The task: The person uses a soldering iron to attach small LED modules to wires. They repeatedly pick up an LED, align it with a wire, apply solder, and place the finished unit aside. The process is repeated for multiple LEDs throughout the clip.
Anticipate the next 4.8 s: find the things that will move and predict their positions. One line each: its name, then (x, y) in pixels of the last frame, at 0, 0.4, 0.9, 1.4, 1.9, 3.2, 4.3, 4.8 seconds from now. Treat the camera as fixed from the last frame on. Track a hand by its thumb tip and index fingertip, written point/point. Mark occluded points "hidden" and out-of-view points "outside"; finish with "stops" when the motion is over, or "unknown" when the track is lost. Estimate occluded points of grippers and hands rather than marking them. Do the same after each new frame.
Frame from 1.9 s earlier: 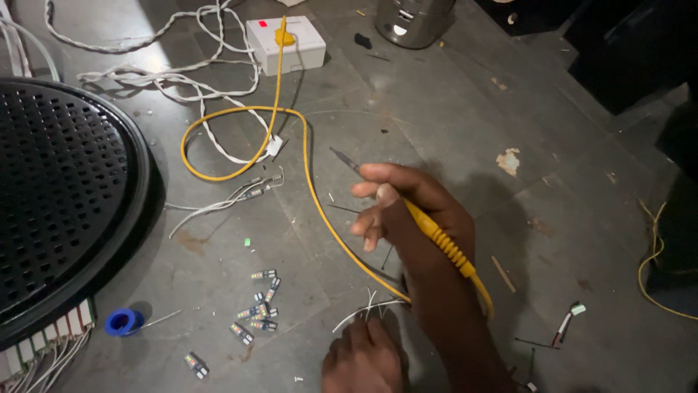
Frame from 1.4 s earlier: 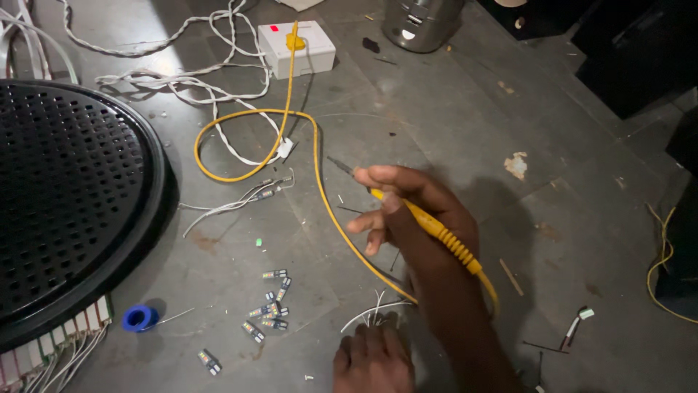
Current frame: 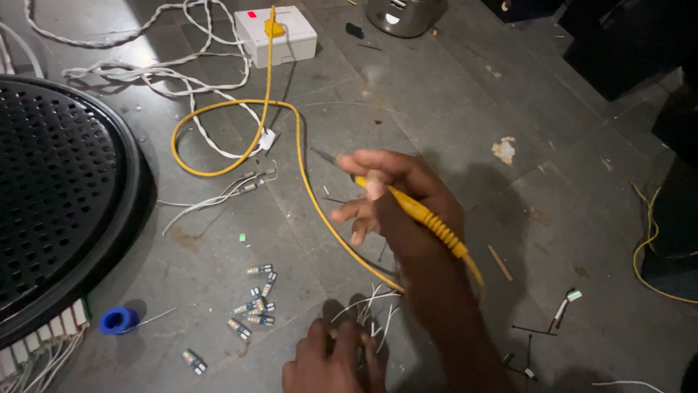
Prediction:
yellow soldering iron: (397, 199) (359, 202) (310, 223) (277, 247) (264, 250) (289, 239) (283, 244) (280, 245)
pair of short white wires: hidden (333, 354) (169, 365) (170, 347) (169, 347) (172, 357) (124, 366) (141, 371)
small blue LED module: (194, 361) (194, 361) (194, 361) (194, 361) (194, 361) (197, 342) stops
left hand: (371, 359)/(359, 329) (331, 373)/(310, 379) (150, 387)/(150, 354) (137, 375)/(143, 341) (137, 378)/(142, 337) (185, 361)/(163, 350) (117, 381)/(116, 371) (136, 381)/(132, 375)
right hand: (373, 185)/(362, 161) (390, 178)/(355, 164) (329, 189)/(316, 209) (292, 201)/(279, 235) (276, 208)/(265, 238) (308, 194)/(291, 229) (302, 198)/(287, 231) (298, 199)/(285, 230)

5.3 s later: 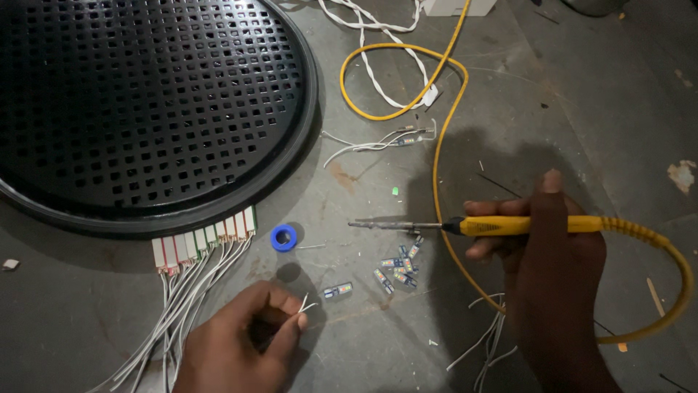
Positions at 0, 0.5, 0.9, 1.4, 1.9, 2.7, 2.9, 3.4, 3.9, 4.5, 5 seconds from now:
yellow soldering iron: (501, 226) (499, 227) (509, 242) (499, 293) (491, 286) (504, 280) (502, 279) (502, 279) (516, 281) (520, 290) (506, 314)
pair of short white wires: (301, 310) (304, 306) (306, 301) (301, 297) (307, 301) (322, 296) (321, 291) (322, 291) (336, 308) (338, 309) (331, 308)
left hand: (303, 322)/(297, 314) (302, 317)/(298, 310) (301, 314)/(296, 297) (305, 308)/(298, 291) (311, 303)/(301, 290) (324, 303)/(316, 293) (320, 300)/(309, 289) (319, 302)/(308, 287) (342, 323)/(335, 298) (340, 330)/(333, 316) (335, 326)/(322, 324)
right hand: (552, 178)/(509, 211) (551, 180)/(508, 213) (570, 190)/(518, 226) (557, 234)/(504, 271) (538, 230)/(493, 266) (557, 225)/(508, 261) (552, 227)/(506, 261) (549, 233)/(507, 262) (576, 226)/(525, 261) (573, 239)/(529, 269) (566, 265)/(518, 295)

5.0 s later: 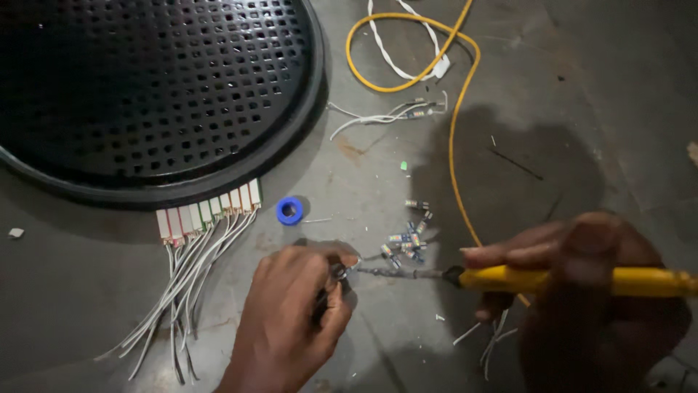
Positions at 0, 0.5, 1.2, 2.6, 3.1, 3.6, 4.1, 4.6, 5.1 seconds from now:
yellow soldering iron: (521, 279) (475, 286) (466, 291) (452, 309) (463, 307) (459, 309) (465, 309) (468, 308) (451, 311)
left hand: (341, 296)/(328, 293) (334, 294)/(323, 289) (334, 294)/(334, 278) (336, 296)/(333, 287) (338, 297)/(330, 294) stops
right hand: (590, 225)/(533, 261) (520, 230)/(481, 268) (496, 241)/(459, 275) (444, 266)/(433, 280) (464, 259)/(452, 273) (437, 276)/(421, 278) (454, 280)/(451, 290) (471, 272)/(451, 288) (473, 287)/(464, 304)

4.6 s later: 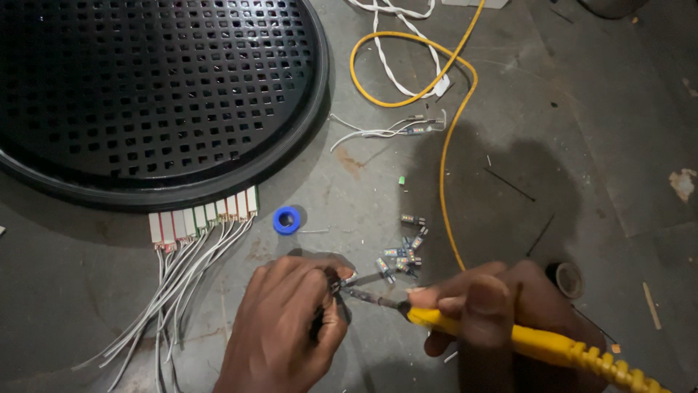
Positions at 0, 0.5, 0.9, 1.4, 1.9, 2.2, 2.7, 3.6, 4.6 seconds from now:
yellow soldering iron: (462, 326) (449, 331) (462, 327) (468, 327) (485, 328) (528, 316) (425, 245) (393, 246) (391, 247)
pair of short white wires: (333, 287) (333, 288) (333, 288) (334, 287) (334, 286) (337, 287) (332, 281) (332, 288) (310, 302)
left hand: (332, 308)/(322, 309) (331, 309)/(323, 309) (331, 309)/(323, 312) (330, 309)/(328, 302) (327, 306)/(334, 287) (334, 306)/(328, 299) (325, 293)/(320, 282) (334, 297)/(322, 282) (325, 301)/(311, 292)
right hand: (466, 290)/(446, 306) (473, 307)/(462, 324) (421, 284)/(415, 293) (462, 315)/(462, 294) (493, 310)/(471, 304) (561, 306)/(516, 295) (374, 293)/(373, 259) (353, 295)/(352, 276) (381, 302)/(363, 289)

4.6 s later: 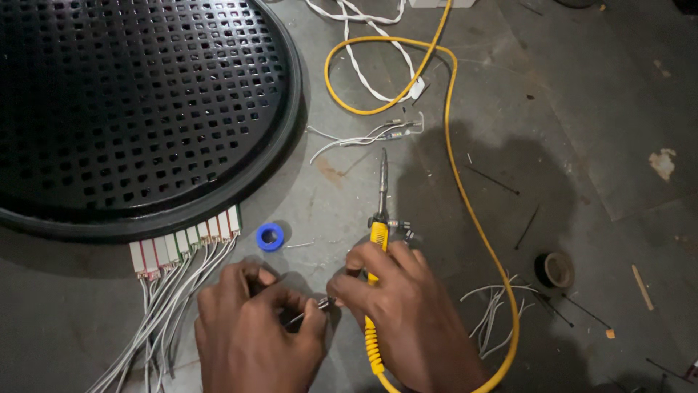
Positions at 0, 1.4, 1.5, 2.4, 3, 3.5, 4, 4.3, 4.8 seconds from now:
yellow soldering iron: (377, 253) (450, 226) (450, 226) (464, 267) (422, 285) (415, 283) (417, 285) (408, 285) (378, 286)
right hand: (372, 310)/(353, 299) (497, 185)/(462, 217) (496, 182)/(462, 214) (542, 198)/(480, 256) (462, 222)/(428, 285) (449, 217)/(417, 282) (452, 226)/(422, 290) (434, 227)/(411, 283) (379, 213)/(372, 249)

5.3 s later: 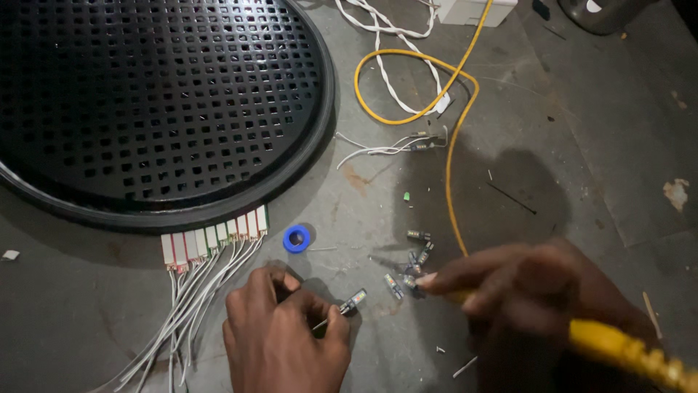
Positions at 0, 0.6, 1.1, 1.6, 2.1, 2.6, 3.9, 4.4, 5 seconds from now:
yellow soldering iron: (496, 309) (435, 273) (414, 268) (423, 263) (440, 266) (440, 263) (441, 264) (436, 264) (432, 264)
pair of short white wires: (324, 322) (323, 322) (325, 319) (336, 299) (337, 299) (330, 301) (355, 302) (352, 301) (344, 293)
small blue LED module: (353, 301) (354, 302) (351, 306) (369, 290) (373, 293) (373, 293) (373, 299) (369, 299) (366, 294)
left hand: (336, 323)/(326, 315) (338, 322)/(322, 307) (337, 323)/(323, 306) (342, 298)/(332, 287) (340, 307)/(336, 302) (348, 299)/(341, 297) (349, 308)/(344, 289) (348, 310)/(342, 282) (339, 299)/(339, 294)
right hand: (480, 249)/(450, 277) (383, 316)/(378, 291) (364, 314)/(362, 293) (381, 304)/(376, 276) (392, 301)/(401, 281) (381, 308)/(391, 280) (385, 314)/(393, 288) (381, 314)/(382, 286) (382, 311)/(377, 281)

